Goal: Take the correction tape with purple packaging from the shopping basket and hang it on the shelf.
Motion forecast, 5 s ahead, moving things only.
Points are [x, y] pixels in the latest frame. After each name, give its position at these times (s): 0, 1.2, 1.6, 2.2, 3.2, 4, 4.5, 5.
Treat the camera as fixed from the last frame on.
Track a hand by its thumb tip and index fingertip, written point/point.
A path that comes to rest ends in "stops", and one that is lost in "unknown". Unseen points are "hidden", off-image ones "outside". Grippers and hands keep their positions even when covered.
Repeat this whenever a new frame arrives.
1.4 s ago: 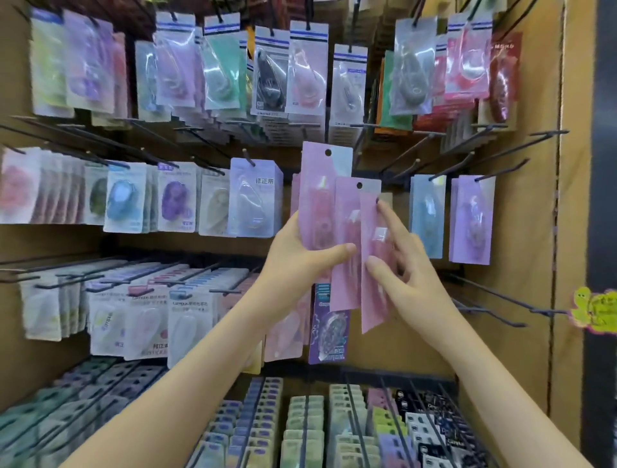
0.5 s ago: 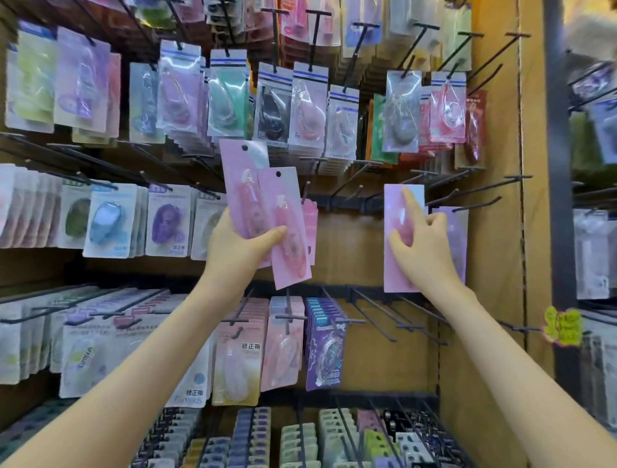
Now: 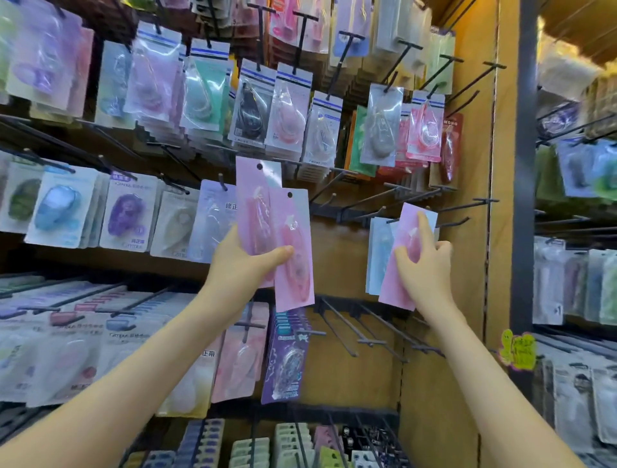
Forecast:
pink correction tape pack: [407, 256] [374, 258] [345, 253] [337, 256] stops
pink correction tape pack: [293, 249] [298, 246] [294, 250] [318, 263] [377, 249] [381, 253] [357, 255] [344, 259]
pink correction tape pack: [258, 216] [277, 216] [268, 221] [286, 237] [295, 222] [298, 224] [287, 217] [302, 219]
left hand: [289, 247]/[278, 221] [298, 248]/[283, 220] [291, 254]/[278, 226] [310, 262]/[307, 237] [316, 248]/[309, 219] [318, 245]/[306, 219] [309, 241]/[294, 212] [321, 255]/[309, 219]
right hand: [401, 239]/[423, 208] [371, 247]/[386, 211] [337, 246]/[353, 221] [318, 248]/[320, 214] [369, 230]/[374, 194] [376, 236]/[381, 200] [351, 242]/[363, 214] [325, 210]/[341, 184]

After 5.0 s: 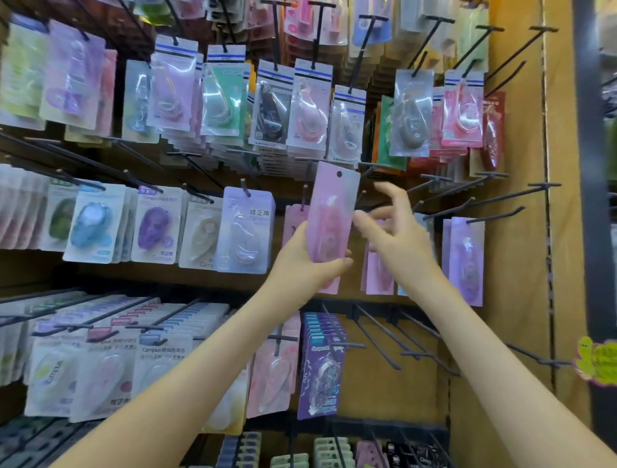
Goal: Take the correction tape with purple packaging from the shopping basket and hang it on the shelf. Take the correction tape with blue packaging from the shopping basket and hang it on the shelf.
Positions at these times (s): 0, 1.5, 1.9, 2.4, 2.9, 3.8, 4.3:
pink correction tape pack: [332, 220] [381, 249] [386, 255] stops
left hand: [353, 259]/[338, 221] [310, 268]/[313, 253] [128, 442]/[142, 393] unknown
right hand: [355, 209]/[372, 180] [373, 263]/[388, 228] [184, 436]/[201, 369] unknown

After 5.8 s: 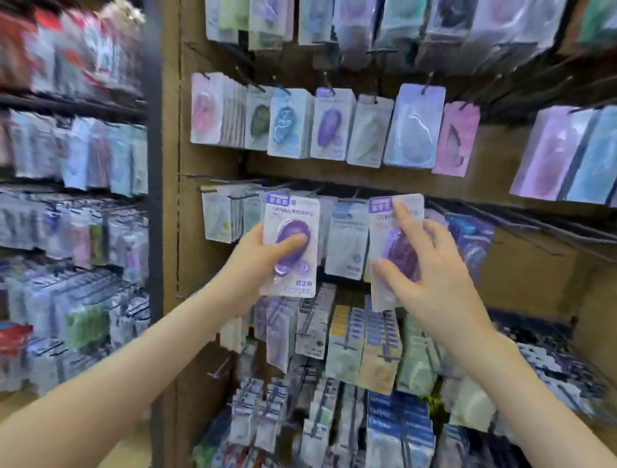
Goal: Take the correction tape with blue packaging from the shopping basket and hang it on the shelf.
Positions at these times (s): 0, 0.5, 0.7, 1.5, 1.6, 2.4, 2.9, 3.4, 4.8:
purple Campus correction tape pack: [290, 245] [229, 155] [234, 155] [272, 140] [289, 135] [328, 106] [329, 120] [327, 124] [327, 124]
purple Campus correction tape pack: [397, 251] [288, 91] [284, 98] [250, 99] [250, 99] [250, 99] hidden hidden hidden
left hand: [304, 238]/[302, 227] [237, 148]/[236, 137] [241, 148]/[241, 136] [279, 132]/[275, 119] [295, 129]/[291, 113] [291, 136]/[292, 99] [287, 137]/[291, 95] [275, 161]/[274, 125] outside
right hand: [374, 259]/[393, 195] [307, 102]/[327, 61] [308, 106]/[329, 65] [285, 112]/[303, 82] [276, 121]/[288, 84] [321, 90]/[333, 66] [313, 111]/[333, 85] [297, 147]/[308, 105] outside

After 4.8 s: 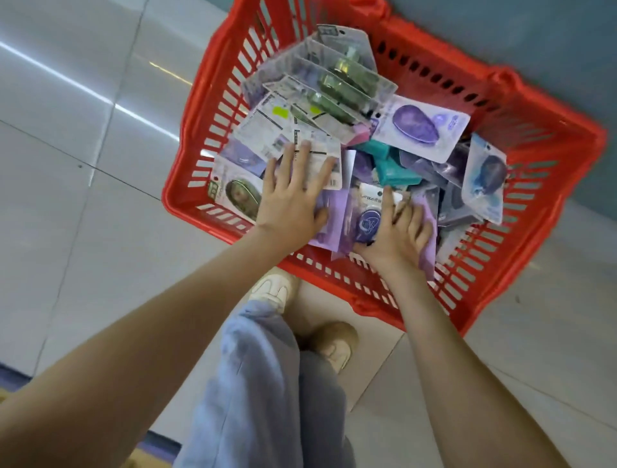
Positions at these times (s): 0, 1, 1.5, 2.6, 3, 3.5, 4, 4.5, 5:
blue correction tape on white cartoon card: [371, 222] [521, 202] hidden hidden hidden hidden hidden hidden hidden
left hand: [321, 213]/[323, 162] [492, 259]/[457, 194] unknown
right hand: [349, 239]/[393, 185] [572, 158]/outside unknown

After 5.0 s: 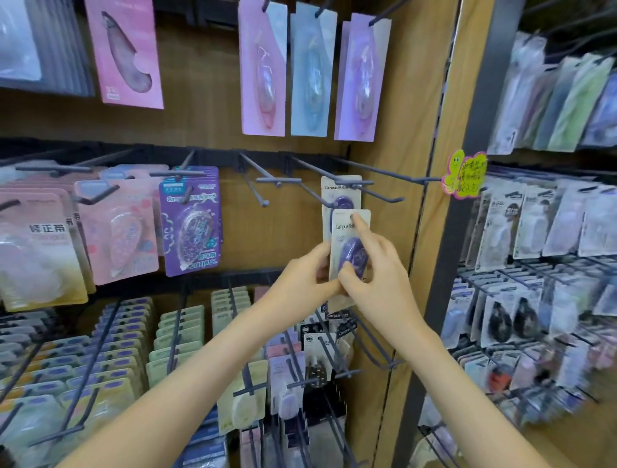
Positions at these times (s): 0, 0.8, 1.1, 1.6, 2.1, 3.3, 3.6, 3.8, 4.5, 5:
blue correction tape on white cartoon card: [349, 257] [382, 241] [351, 220] [336, 217] stops
left hand: [349, 276]/[357, 244] [202, 257]/[215, 210] [200, 258]/[215, 218] [191, 290]/[203, 248] outside outside outside outside outside unknown
right hand: [343, 262]/[355, 209] [371, 235]/[400, 203] [340, 218]/[365, 190] [297, 261]/[322, 221] outside outside outside outside unknown

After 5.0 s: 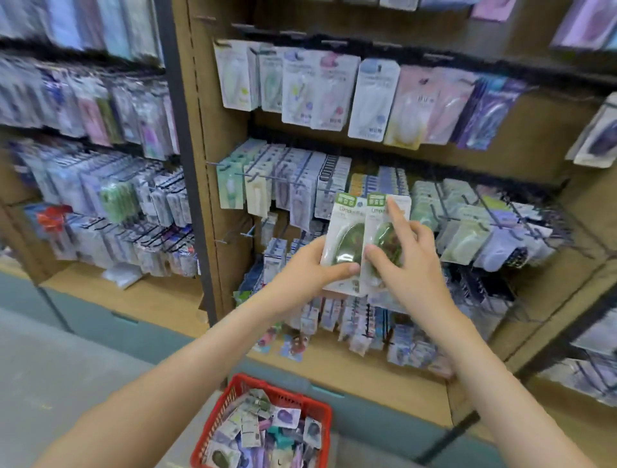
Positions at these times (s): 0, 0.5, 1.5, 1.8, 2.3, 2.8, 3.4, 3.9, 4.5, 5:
green Campus correction tape pack: [386, 249] [321, 60] outside outside outside hidden hidden hidden hidden hidden
green Campus correction tape pack: [344, 244] [237, 57] outside outside outside outside outside hidden hidden hidden
green Campus correction tape pack: [222, 456] [222, 456] [222, 456] [222, 456] [222, 456] [222, 456] [222, 456] [222, 456] [222, 456] [228, 433]
left hand: [360, 264]/[361, 242] [251, 83]/[253, 63] outside outside outside outside [214, 15]/outside [207, 328]/[211, 315] outside/[201, 445] [223, 437]/[212, 432]
right hand: [367, 241]/[389, 192] [302, 54]/outside outside outside outside outside outside [238, 322]/[244, 299] [226, 463]/[242, 432] [229, 445]/[235, 435]

